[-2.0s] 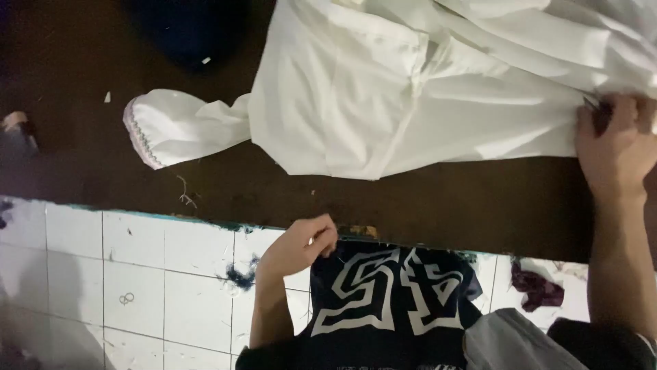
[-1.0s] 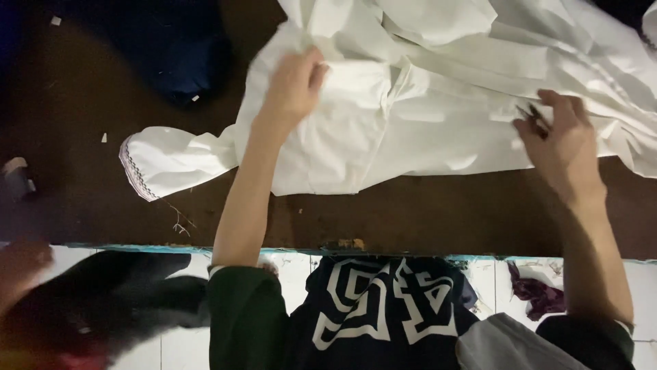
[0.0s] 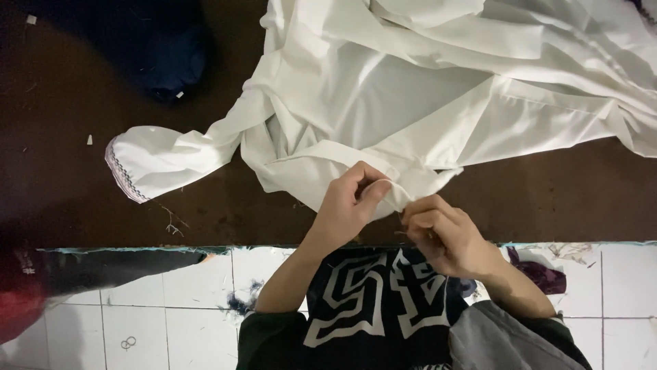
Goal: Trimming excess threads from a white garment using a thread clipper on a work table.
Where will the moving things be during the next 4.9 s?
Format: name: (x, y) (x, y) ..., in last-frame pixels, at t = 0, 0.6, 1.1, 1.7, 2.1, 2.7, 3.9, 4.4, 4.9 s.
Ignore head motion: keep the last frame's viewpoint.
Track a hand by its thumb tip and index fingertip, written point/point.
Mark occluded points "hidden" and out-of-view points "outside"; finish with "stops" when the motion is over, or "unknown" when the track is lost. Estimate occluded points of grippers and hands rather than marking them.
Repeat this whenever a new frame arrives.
white garment with patterned trim: (447, 84) (449, 83) (447, 86) (450, 80) (453, 81) (436, 76) (440, 49) (450, 46) (438, 53)
small dark thread clipper: (429, 234) (422, 236) (415, 203) (410, 226) (528, 175) (507, 91) (479, 87) (486, 71) (443, 176)
left hand: (387, 182)/(387, 185) (375, 181)/(403, 183) (378, 184)/(399, 186) (383, 189)/(403, 182) (375, 290)/(386, 251) (321, 140)/(293, 112) (315, 170)/(298, 163) (358, 142)/(343, 129) (286, 143)/(288, 145)
right hand: (411, 226)/(405, 230) (419, 241)/(414, 222) (417, 206)/(419, 198) (407, 228)/(408, 219) (500, 168)/(511, 156) (479, 94)/(508, 79) (453, 82)/(461, 82) (469, 72)/(475, 78) (417, 176)/(423, 173)

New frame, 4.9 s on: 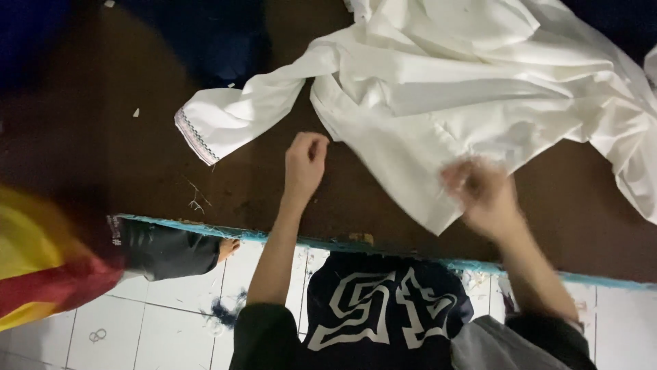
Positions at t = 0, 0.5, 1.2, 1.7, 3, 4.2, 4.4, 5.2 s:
white garment with patterned trim: (472, 82) (495, 86) (477, 84) (451, 84) (458, 108) (467, 85) (468, 81) (472, 79)
small dark thread clipper: (467, 185) (445, 275) (469, 250) (462, 258) (480, 172) (399, 219) (399, 219) (407, 217)
left hand: (325, 139)/(326, 142) outside (285, 34)/(286, 23) (247, 19)/(269, 12) (301, 63)/(284, 35) (409, 68)/(403, 41) (414, 70)/(404, 34) (363, 98)/(358, 99)
right hand: (444, 182)/(449, 181) (413, 288)/(412, 274) (441, 264)/(441, 251) (439, 271)/(431, 264) (461, 172)/(463, 157) (392, 228)/(384, 192) (390, 227)/(385, 193) (401, 225)/(391, 195)

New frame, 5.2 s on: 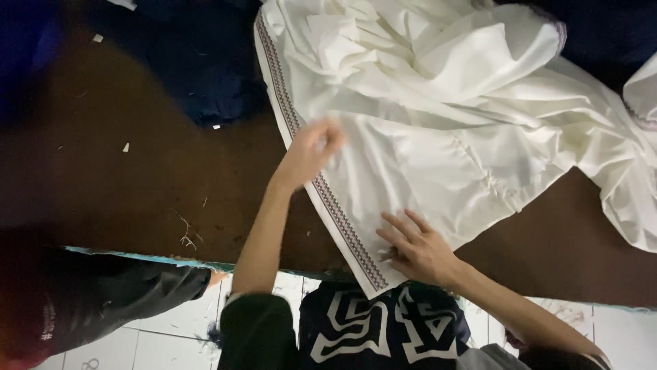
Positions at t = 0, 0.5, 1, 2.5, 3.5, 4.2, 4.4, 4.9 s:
white garment with patterned trim: (452, 118) (444, 108) (445, 101) (462, 136) (468, 137) (457, 139) stops
small dark thread clipper: (394, 254) (436, 154) (426, 110) (446, 237) (518, 224) (384, 277) (385, 276) (385, 256)
left hand: (346, 143)/(340, 143) (312, 189)/(295, 162) (345, 128)/(324, 104) (381, 237)/(378, 238) (326, 250)/(337, 241) (364, 251)/(359, 251) (345, 244)/(345, 247) (359, 249)/(358, 248)
right hand: (389, 261)/(377, 233) (432, 149)/(426, 129) (425, 110)/(431, 86) (442, 243)/(443, 222) (508, 222)/(513, 207) (390, 279)/(380, 259) (388, 276)/(380, 260) (391, 264)/(385, 244)

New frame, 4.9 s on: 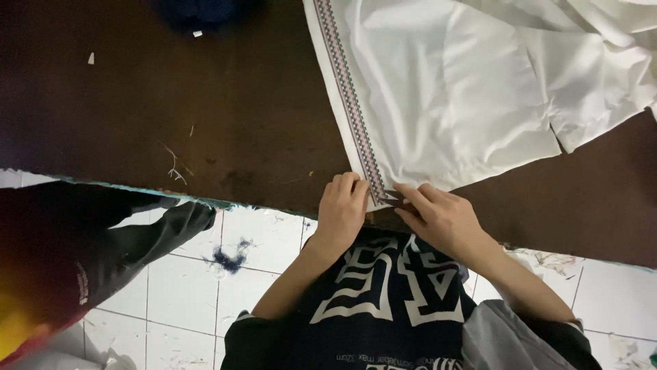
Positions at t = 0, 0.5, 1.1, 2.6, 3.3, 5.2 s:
white garment with patterned trim: (503, 62) (503, 62) (503, 62) (503, 62) (503, 62) outside
small dark thread clipper: (396, 199) (382, 193) (382, 194) (385, 181) (399, 191) hidden
left hand: (367, 190)/(365, 189) (357, 189)/(362, 192) (367, 190)/(365, 189) (371, 204)/(360, 173) (370, 183)/(372, 185) outside
right hand: (401, 209)/(397, 186) (389, 203)/(386, 187) (391, 206)/(388, 190) (394, 184)/(387, 174) (400, 199)/(404, 186) unknown

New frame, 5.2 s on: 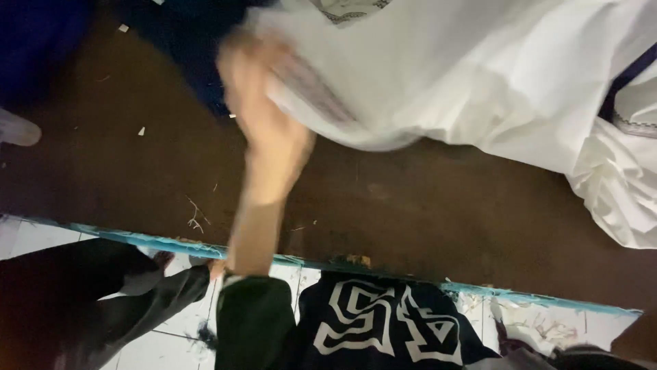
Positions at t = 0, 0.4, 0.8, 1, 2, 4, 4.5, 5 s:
white garment with patterned trim: (483, 67) (457, 138) (458, 141) (455, 141) (451, 142) (326, 56) (400, 71) (386, 135)
small dark thread clipper: hidden (590, 238) (438, 238) (466, 235) (443, 231) hidden hidden (598, 212)
left hand: (305, 94)/(301, 60) (447, 268)/(461, 249) (352, 155)/(360, 149) (392, 180)/(404, 174) (422, 249)/(412, 247) (282, 17)/(272, 22) (271, 16)/(262, 43) (313, 252)/(315, 246)

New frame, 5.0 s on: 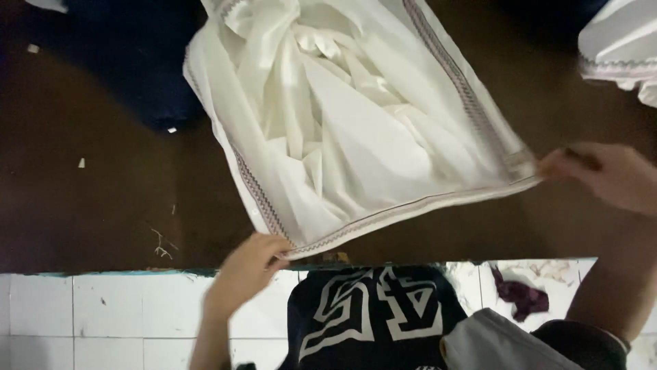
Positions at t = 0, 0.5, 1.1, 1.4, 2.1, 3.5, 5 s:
white garment with patterned trim: (344, 118) (347, 127) (348, 136) (348, 136) (335, 105) (336, 111) (317, 115)
small dark thread clipper: (580, 159) (550, 194) (533, 194) (550, 197) hidden (516, 102) (406, 228)
left hand: (287, 260)/(290, 251) (335, 259)/(330, 245) (353, 251)/(348, 230) (345, 248)/(345, 230) (259, 241)/(253, 237) (262, 192)/(262, 189) (347, 212)/(364, 220)
right hand: (565, 155)/(551, 158) (539, 191)/(535, 188) (528, 196)/(538, 209) (542, 191)/(542, 180) (564, 133)/(570, 133) (508, 117)/(508, 111) (378, 228)/(373, 207)

